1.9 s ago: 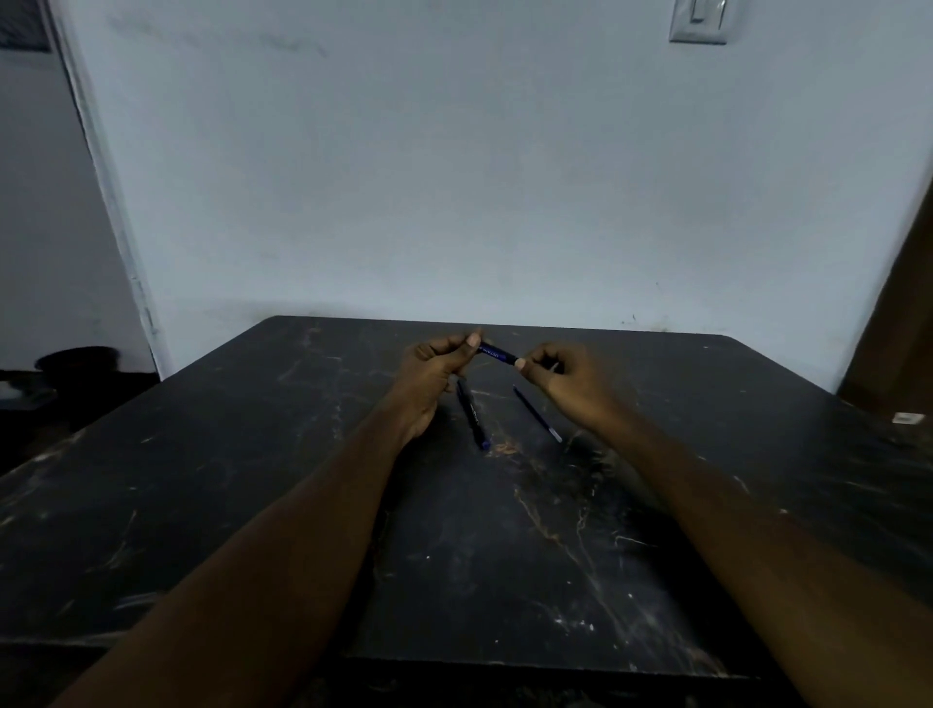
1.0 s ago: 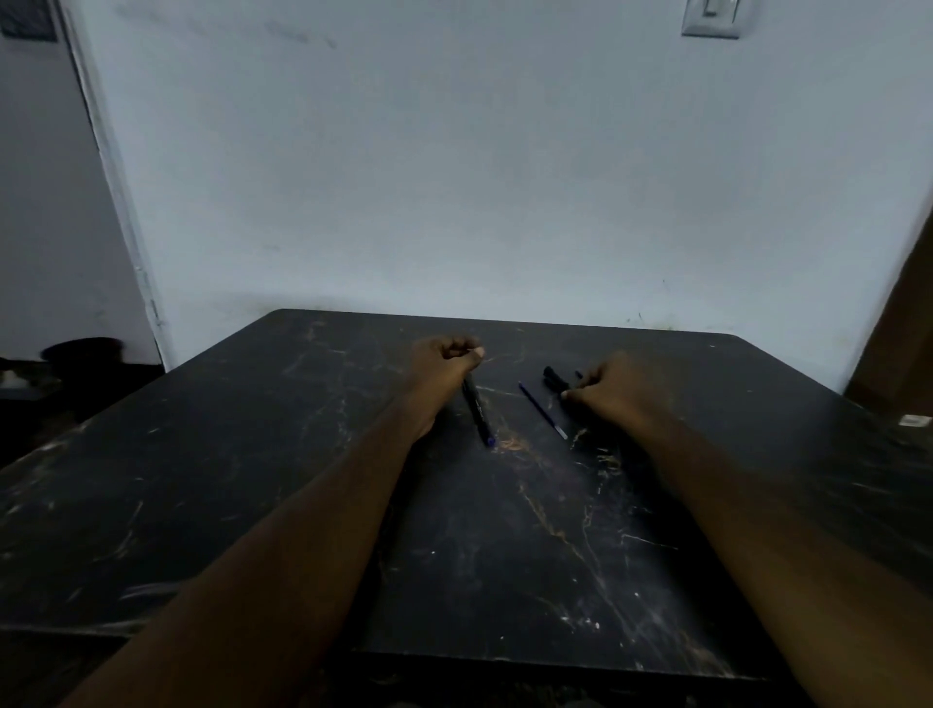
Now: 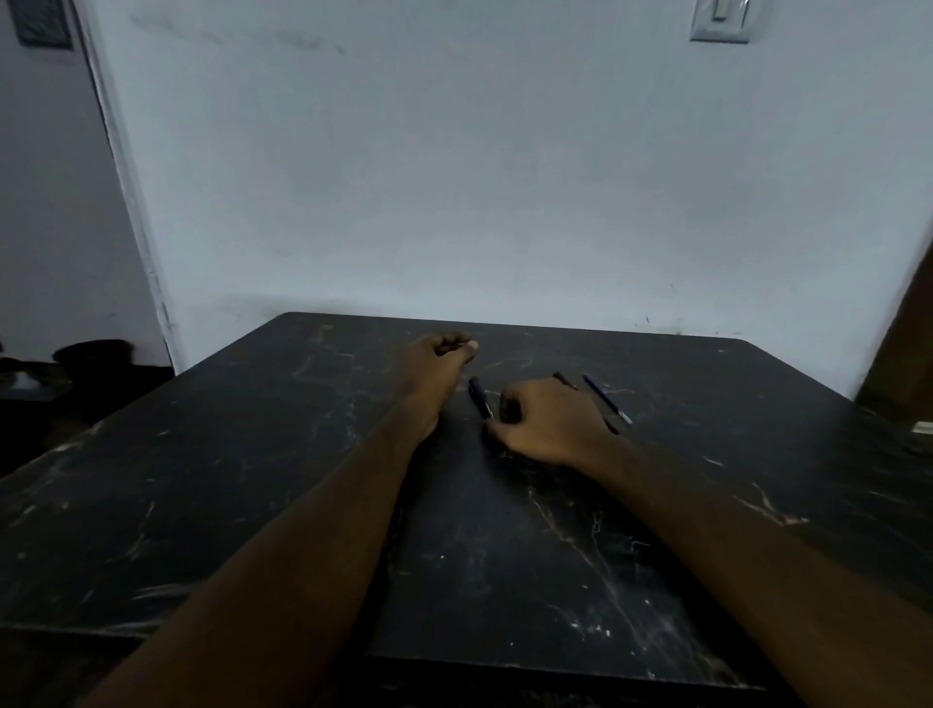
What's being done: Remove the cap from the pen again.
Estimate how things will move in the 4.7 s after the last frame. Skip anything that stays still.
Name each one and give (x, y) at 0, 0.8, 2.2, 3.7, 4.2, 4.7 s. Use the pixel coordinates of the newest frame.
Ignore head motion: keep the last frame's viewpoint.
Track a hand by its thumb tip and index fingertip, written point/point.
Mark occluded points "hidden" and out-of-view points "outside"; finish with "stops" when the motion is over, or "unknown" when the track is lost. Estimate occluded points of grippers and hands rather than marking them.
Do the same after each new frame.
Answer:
black pen barrel: (485, 409) (500, 352) (520, 355) (538, 359) (545, 350) (537, 351)
black pen cap: (477, 390) (471, 330) hidden hidden hidden hidden
pen grip section with blue tip: hidden hidden (495, 339) (517, 340) stops
left hand: (473, 343)/(471, 337) (463, 315)/(466, 316) (482, 327)/(483, 324) (510, 324)/(523, 322) (509, 314)/(515, 318) (509, 310)/(511, 322)
right hand: (486, 420)/(512, 427) (523, 367)/(531, 375) (524, 358)/(527, 372) (535, 347)/(522, 374) (531, 347)/(532, 373) (533, 346)/(520, 361)

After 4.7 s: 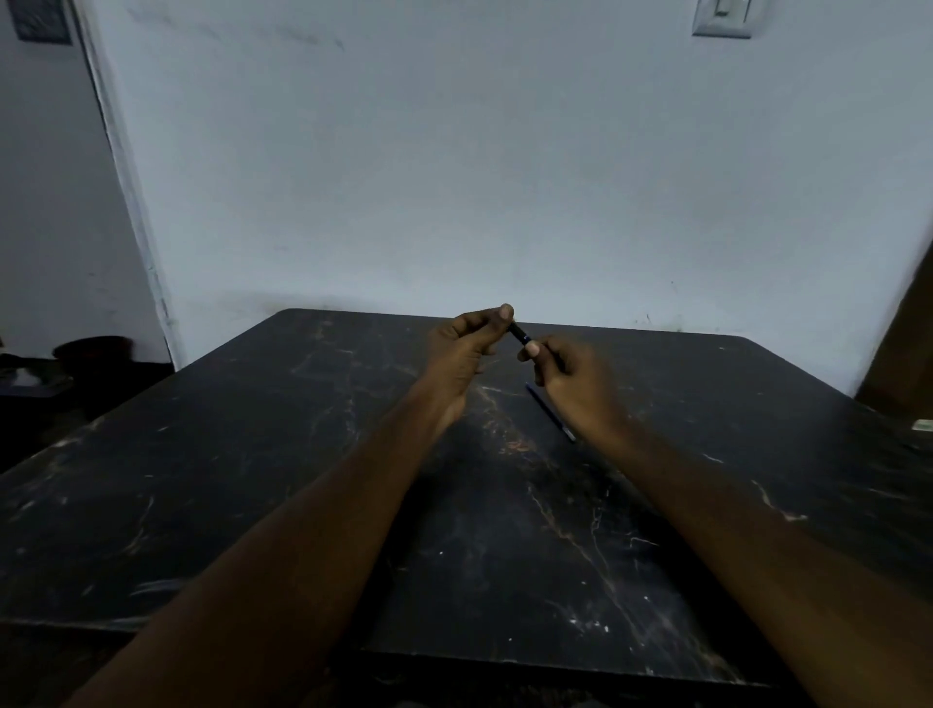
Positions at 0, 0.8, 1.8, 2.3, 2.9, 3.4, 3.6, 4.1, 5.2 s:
black pen barrel: (536, 347) (550, 353) (549, 354) (546, 358) (555, 355) (561, 349) (567, 348) (570, 350) (561, 357)
pen grip section with blue tip: (516, 330) (519, 332) (519, 333) (493, 320) (450, 340) (455, 372) hidden hidden (454, 392)
blue ink refill: hidden hidden hidden (518, 339) (523, 330) (528, 324) (537, 322) (541, 323) (525, 334)
left hand: (509, 307)/(511, 318) (512, 317)/(523, 309) (513, 316)/(521, 319) (500, 304)/(500, 324) (456, 321)/(453, 345) (473, 374)/(452, 387) (476, 381)/(451, 375) (465, 375)/(452, 368) (479, 323)/(481, 343)
right hand: (532, 343)/(520, 358) (539, 344)/(525, 359) (539, 346)/(525, 362) (526, 353)/(523, 354) (540, 346)/(533, 340) (545, 343)/(536, 335) (552, 340)/(546, 333) (556, 340)/(550, 332) (541, 349)/(533, 343)

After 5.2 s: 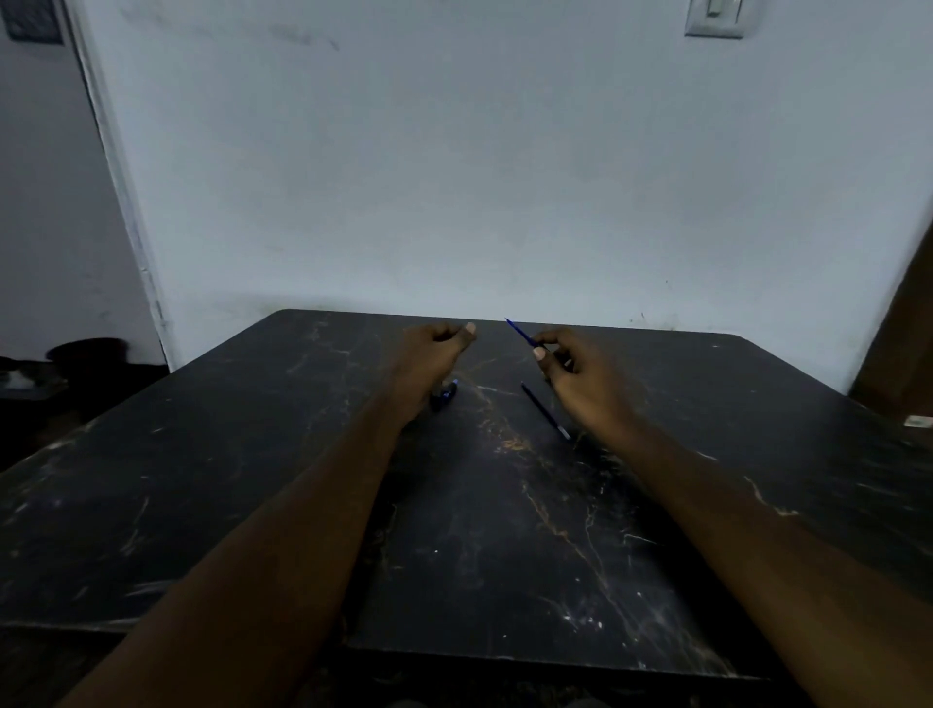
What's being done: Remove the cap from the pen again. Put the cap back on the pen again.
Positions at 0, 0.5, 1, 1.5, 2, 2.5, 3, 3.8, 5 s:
black pen barrel: (555, 356) (543, 366) (587, 358) (555, 363) (632, 340) (633, 376) (609, 364) (553, 384) (544, 365)
blue ink refill: (547, 413) (547, 413) (547, 413) (547, 413) (547, 413) (547, 413) (547, 413) (535, 399) (481, 328)
blue ink refill: (520, 333) (505, 342) (485, 335) (497, 352) (588, 319) (603, 388) (605, 392) hidden hidden
left hand: (474, 322)/(476, 343) (489, 323)/(491, 332) (437, 301)/(445, 312) (470, 313)/(476, 329) (478, 322)/(464, 315) (480, 330)/(474, 326) (479, 332)/(475, 328) (479, 330)/(475, 330) (435, 298)/(442, 303)
right hand: (536, 348)/(528, 342) (519, 356)/(511, 346) (572, 358)/(566, 354) (520, 369)/(541, 387) (604, 337)/(612, 359) (609, 392)/(627, 396) (586, 368)/(599, 378) (535, 397)/(567, 409) (528, 361)/(528, 373)

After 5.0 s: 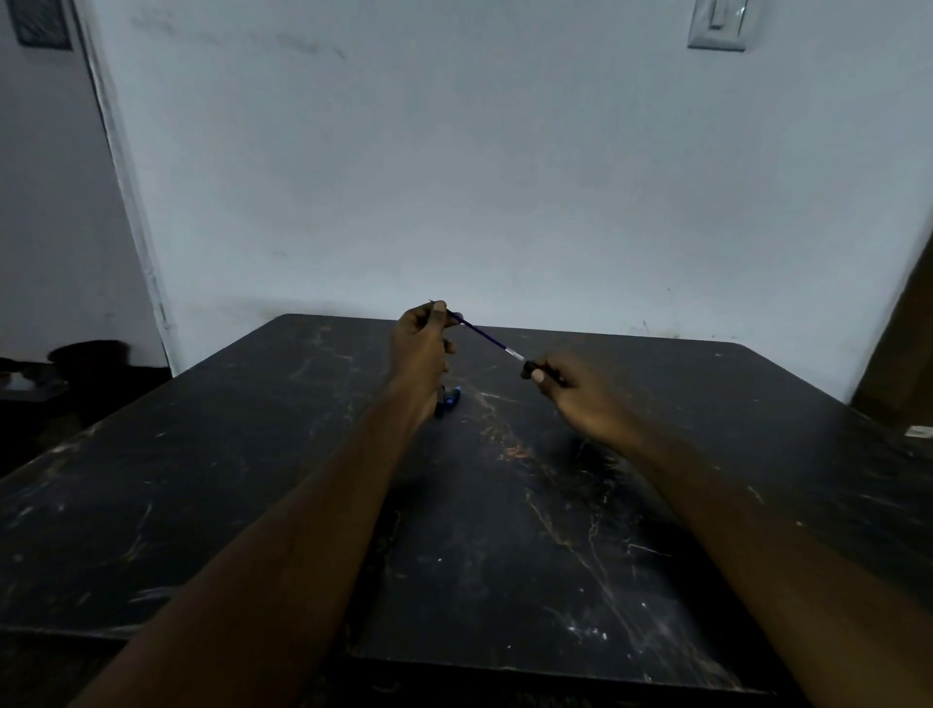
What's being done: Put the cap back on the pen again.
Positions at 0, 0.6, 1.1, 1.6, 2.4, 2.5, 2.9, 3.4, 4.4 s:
pen grip section with blue tip: (453, 399) (453, 399) (453, 399) hidden hidden hidden hidden (471, 321) (467, 318)
blue ink refill: (484, 334) (489, 335) (508, 344) (515, 349) (521, 336) (519, 337) (518, 339) (522, 334) (508, 345)
left hand: (439, 304)/(445, 310) (441, 303)/(448, 312) (484, 318)/(488, 329) (500, 330)/(502, 341) (469, 378)/(456, 376) (473, 384)/(455, 385) (478, 392)/(456, 388) (473, 327)/(472, 319) (480, 310)/(478, 314)
right hand: (531, 368)/(531, 380) (537, 373)/(533, 366) (530, 370)/(533, 364) (529, 370)/(533, 365) (539, 357)/(535, 371) (538, 357)/(535, 371) (535, 358)/(535, 370) (535, 360)/(542, 362) (527, 367)/(531, 369)

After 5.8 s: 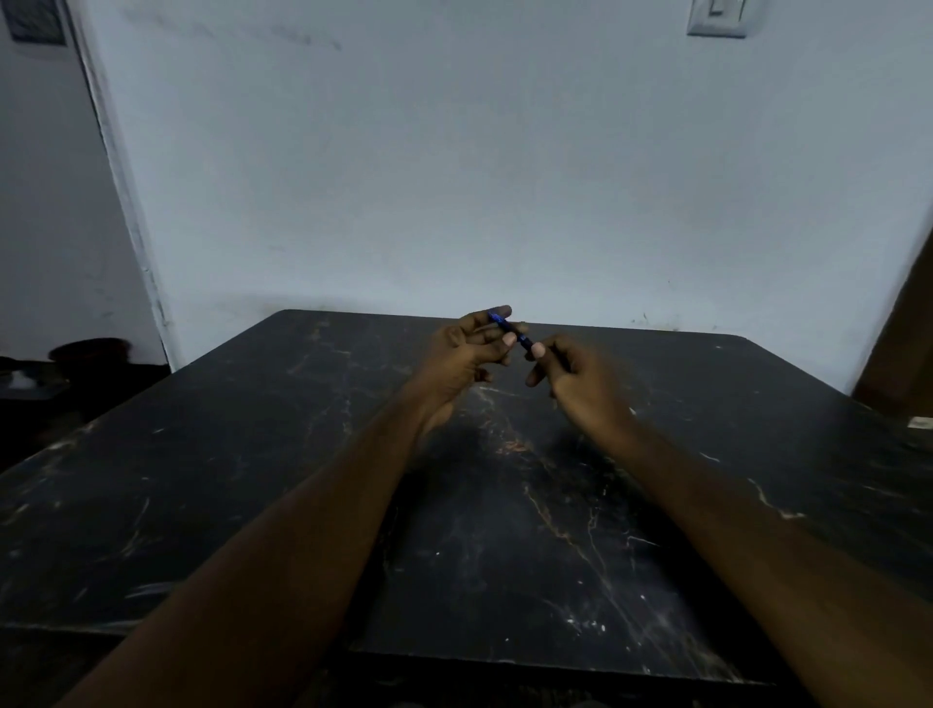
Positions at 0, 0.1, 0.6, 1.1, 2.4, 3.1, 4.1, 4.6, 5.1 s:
pen grip section with blue tip: (506, 326) (508, 324) (506, 325) (507, 335) (509, 338) (506, 341) (509, 333) (507, 346) (510, 341)
left hand: (515, 338)/(514, 313) (515, 326)/(512, 315) (505, 325)/(514, 313) (502, 324)/(506, 330) (503, 323)/(510, 327) (503, 325)/(508, 340) (485, 317)/(488, 336) (456, 386)/(438, 389) (455, 314)/(469, 331)
right hand: (535, 345)/(528, 364) (535, 345)/(529, 354) (537, 345)/(528, 359) (529, 350)/(530, 363) (531, 350)/(529, 373) (527, 352)/(526, 373) (533, 349)/(534, 361) (527, 363)/(535, 363) (530, 361)/(534, 357)

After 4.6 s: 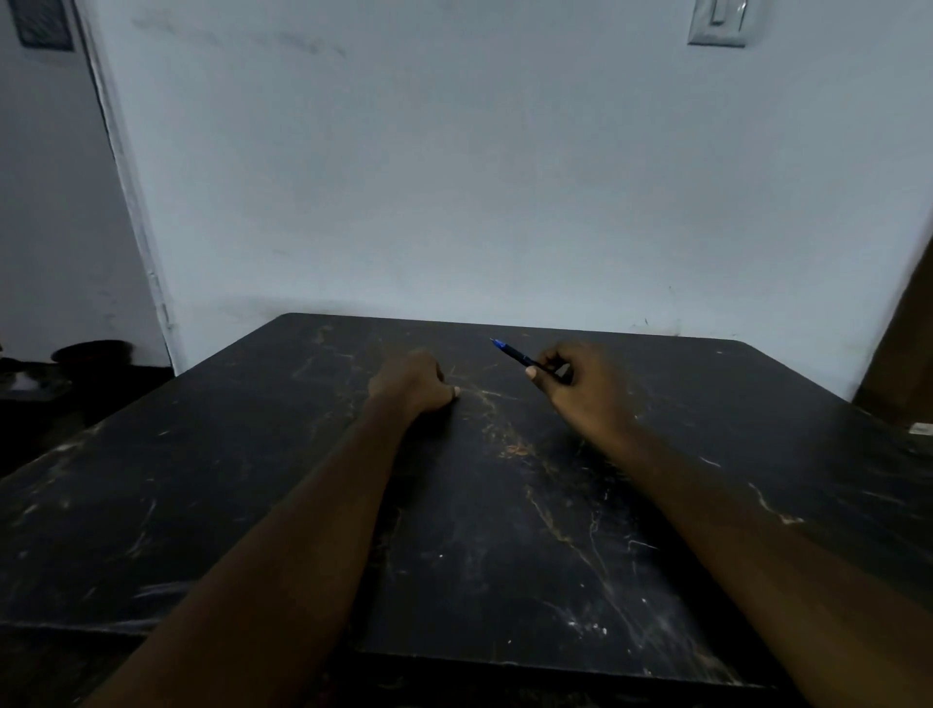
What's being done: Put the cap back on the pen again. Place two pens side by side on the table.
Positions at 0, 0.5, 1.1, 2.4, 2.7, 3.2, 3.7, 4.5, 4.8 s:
black pen with blue tip: hidden hidden hidden hidden hidden hidden (574, 400) (535, 423) (536, 425)
black pen barrel: (544, 369) (545, 368) (543, 368) (532, 370) (532, 373) (518, 371) (503, 417) (525, 428) (526, 430)
black pen cap: hidden (467, 337) (474, 329) (498, 355) (499, 362) (486, 352) (486, 384) hidden hidden
blue ink refill: hidden hidden hidden hidden (619, 414) (619, 414) hidden hidden (590, 388)
blue ink refill: hidden hidden hidden hidden (626, 410) (626, 410) hidden hidden (595, 385)
left hand: (458, 390)/(440, 393) (457, 319)/(471, 335) (463, 314)/(483, 328) (486, 349)/(493, 352) (484, 356)/(493, 358) (484, 338)/(492, 349) (485, 362)/(486, 366) (524, 389)/(517, 378) (529, 395)/(519, 390)
right hand: (529, 368)/(537, 367) (532, 366)/(535, 361) (530, 365)/(531, 365) (525, 365)/(530, 381) (523, 368)/(536, 396) (507, 360)/(517, 393) (578, 392)/(585, 401) (562, 378)/(573, 398) (594, 396)/(609, 416)

